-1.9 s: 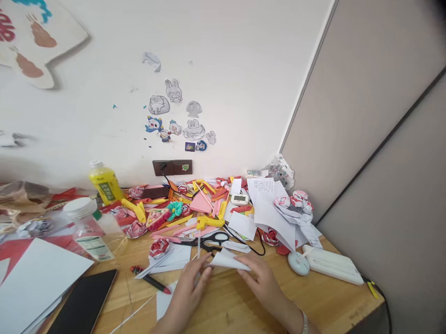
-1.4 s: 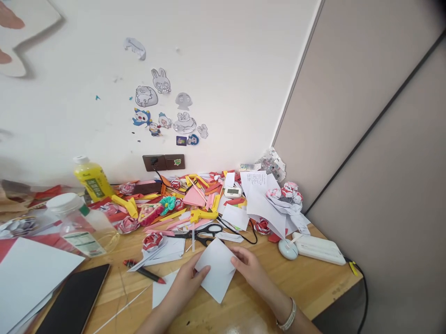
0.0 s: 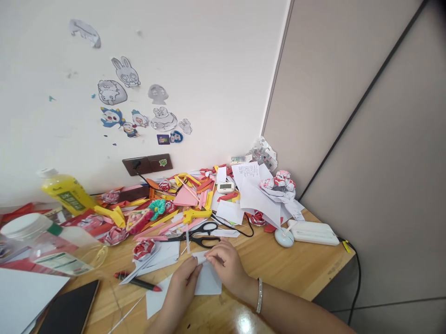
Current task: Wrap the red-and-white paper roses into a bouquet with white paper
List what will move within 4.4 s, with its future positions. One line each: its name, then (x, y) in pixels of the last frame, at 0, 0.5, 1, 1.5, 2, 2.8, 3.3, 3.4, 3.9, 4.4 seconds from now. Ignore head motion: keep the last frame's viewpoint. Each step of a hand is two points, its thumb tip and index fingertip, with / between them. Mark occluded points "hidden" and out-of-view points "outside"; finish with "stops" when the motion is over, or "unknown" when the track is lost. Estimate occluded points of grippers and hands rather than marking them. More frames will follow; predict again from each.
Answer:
small folded white paper: (208, 276) (208, 273) (209, 282) (204, 279) (206, 284) (204, 281) (206, 285) (205, 284) (199, 224) (188, 190)
left hand: (201, 265)/(201, 276) (203, 263)/(204, 270) (207, 265)/(206, 274) (201, 258)/(201, 273) (203, 262)/(198, 278) (199, 259)/(197, 275) (203, 262)/(200, 277) (201, 260)/(198, 276) (196, 259)/(188, 243) (203, 265)/(208, 268)
right hand: (209, 254)/(206, 262) (213, 251)/(208, 255) (209, 258)/(207, 264) (208, 260)/(204, 260) (206, 258)/(204, 264) (208, 257)/(207, 263) (204, 260)/(205, 268) (205, 259)/(206, 268) (210, 201)/(208, 207) (223, 228)/(217, 228)

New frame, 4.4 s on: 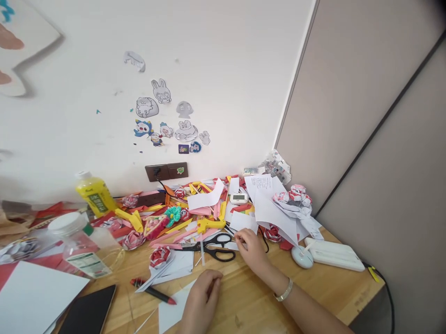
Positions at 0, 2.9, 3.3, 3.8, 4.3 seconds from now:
stack of small white paper squares: (243, 223) (215, 249) (175, 239) (178, 236) (178, 236)
left hand: (220, 278)/(224, 282) (201, 265)/(212, 261) (216, 273)/(217, 276) (215, 292)/(221, 284) (219, 288)/(219, 289)
right hand: (238, 240)/(233, 240) (215, 242)/(214, 245) (174, 266)/(176, 253) (175, 271)/(177, 270) (170, 276)/(168, 275)

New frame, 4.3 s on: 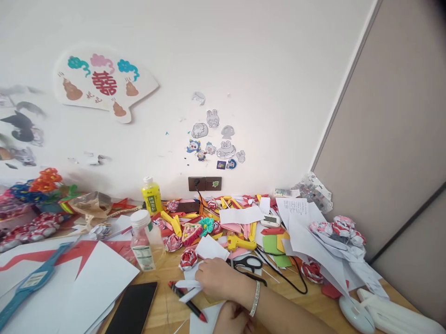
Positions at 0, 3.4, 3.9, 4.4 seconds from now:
bunch of red-and-white paper roses: (340, 235) (341, 210) (311, 228) (277, 248)
large creased white wrapping sheet: (317, 251) (288, 253) (289, 275) (291, 302)
left hand: (251, 317)/(252, 318) (256, 248)/(248, 240) unknown
right hand: (204, 287)/(201, 284) (352, 240)/(361, 231) unknown

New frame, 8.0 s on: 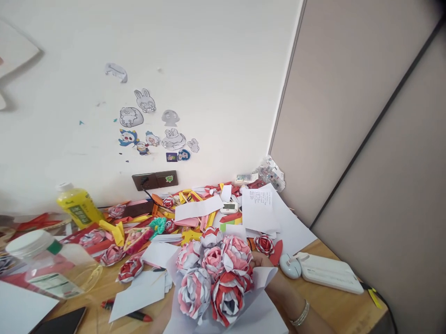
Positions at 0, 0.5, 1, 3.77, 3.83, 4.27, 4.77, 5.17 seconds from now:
bunch of red-and-white paper roses: (214, 276) (214, 276) (215, 257) (204, 253) stops
large creased white wrapping sheet: (251, 312) (253, 313) (232, 304) (218, 287) (219, 289) (222, 298) (221, 297) (216, 288)
right hand: (243, 270)/(237, 266) (242, 269)/(236, 265) (247, 263)/(239, 259) (243, 265)/(234, 270) (242, 265)/(234, 271) (240, 267)/(235, 269) (239, 264)/(238, 261) (233, 279)/(236, 280)

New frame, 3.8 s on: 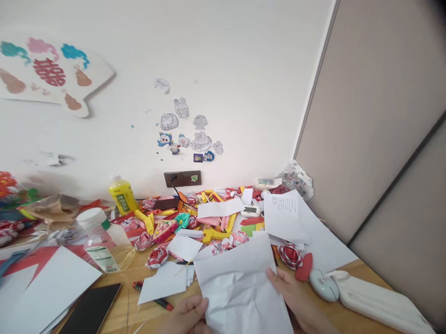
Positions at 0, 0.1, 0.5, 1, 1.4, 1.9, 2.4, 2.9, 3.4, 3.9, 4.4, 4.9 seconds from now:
large creased white wrapping sheet: (240, 289) (241, 291) (245, 303) (242, 302) (238, 291) (236, 293) (237, 296) (237, 297) (238, 296) (237, 296) (237, 295) (235, 287)
right hand: (268, 269)/(257, 274) (267, 270)/(257, 276) (264, 272)/(258, 275) (262, 269)/(261, 267) (255, 284)/(259, 286) (243, 299)/(250, 288) (246, 298)/(248, 287) (244, 298)/(249, 282) (244, 298)/(249, 283) (243, 299)/(248, 285) (243, 299)/(248, 285) (244, 296)/(246, 286)

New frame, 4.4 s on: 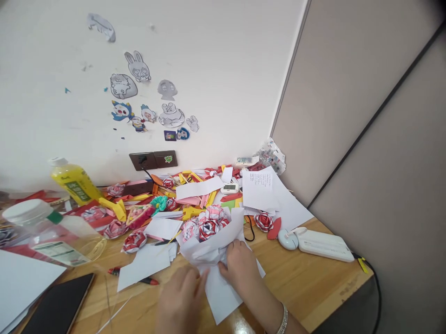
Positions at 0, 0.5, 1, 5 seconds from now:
bunch of red-and-white paper roses: (206, 225) (204, 222) (201, 224) (196, 255)
large creased white wrapping sheet: (217, 260) (216, 254) (210, 260) (214, 309)
left hand: (206, 272)/(202, 281) (210, 268)/(210, 262) (193, 260)/(192, 240) unknown
right hand: (223, 262)/(227, 250) (224, 259)/(225, 251) (225, 258)/(225, 244) (214, 295)/(206, 268)

